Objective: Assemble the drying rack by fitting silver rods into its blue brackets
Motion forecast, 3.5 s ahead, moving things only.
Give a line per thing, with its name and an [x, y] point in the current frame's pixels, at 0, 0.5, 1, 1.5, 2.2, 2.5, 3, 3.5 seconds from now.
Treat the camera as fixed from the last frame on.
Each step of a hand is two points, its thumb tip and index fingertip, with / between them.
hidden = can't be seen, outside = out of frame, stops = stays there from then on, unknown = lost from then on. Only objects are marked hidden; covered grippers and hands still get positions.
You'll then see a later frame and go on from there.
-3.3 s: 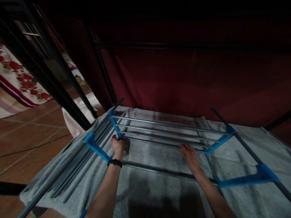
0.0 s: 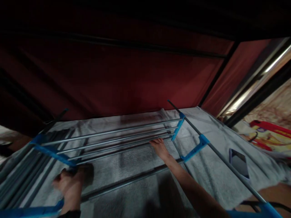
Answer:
silver rod: [132, 148] [131, 148] [130, 149] [127, 150] [125, 151] [125, 151] [124, 152] [123, 151]
drying rack frame with blue brackets: [134, 151] [134, 151] [136, 152] [135, 153] [133, 154] [133, 154] [132, 154] [125, 158]
right hand: [152, 146]/[147, 144] [153, 146]/[149, 144] [174, 143]/[172, 138] [173, 143]/[170, 140] [173, 143]/[169, 141] [173, 143]/[168, 141] [172, 144]/[168, 141] [170, 145]/[169, 140]

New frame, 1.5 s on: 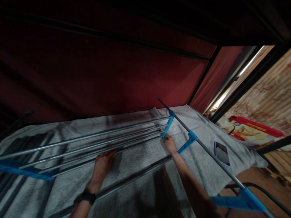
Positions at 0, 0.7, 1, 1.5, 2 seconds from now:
drying rack frame with blue brackets: [127, 154] [126, 155] [126, 156] [124, 156] [117, 160]

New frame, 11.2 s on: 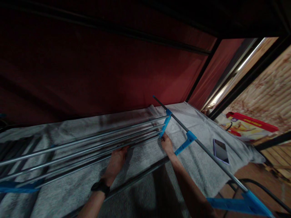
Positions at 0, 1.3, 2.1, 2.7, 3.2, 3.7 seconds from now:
drying rack frame with blue brackets: [124, 154] [122, 157] [121, 160] [119, 163] stops
left hand: [125, 152]/[131, 147] [122, 156]/[132, 147] [125, 156]/[132, 150] [39, 202]/[41, 194] [36, 194]/[37, 191] [38, 192]/[38, 189]

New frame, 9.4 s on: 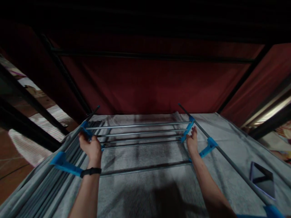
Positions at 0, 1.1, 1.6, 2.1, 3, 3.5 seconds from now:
drying rack frame with blue brackets: [142, 147] [143, 147] [145, 148] [147, 151] [147, 150] hidden
right hand: [186, 136]/[193, 127] [187, 134]/[191, 124] [154, 152]/[147, 148] [133, 148]/[129, 148] [133, 149]/[129, 148] [135, 148]/[131, 148]

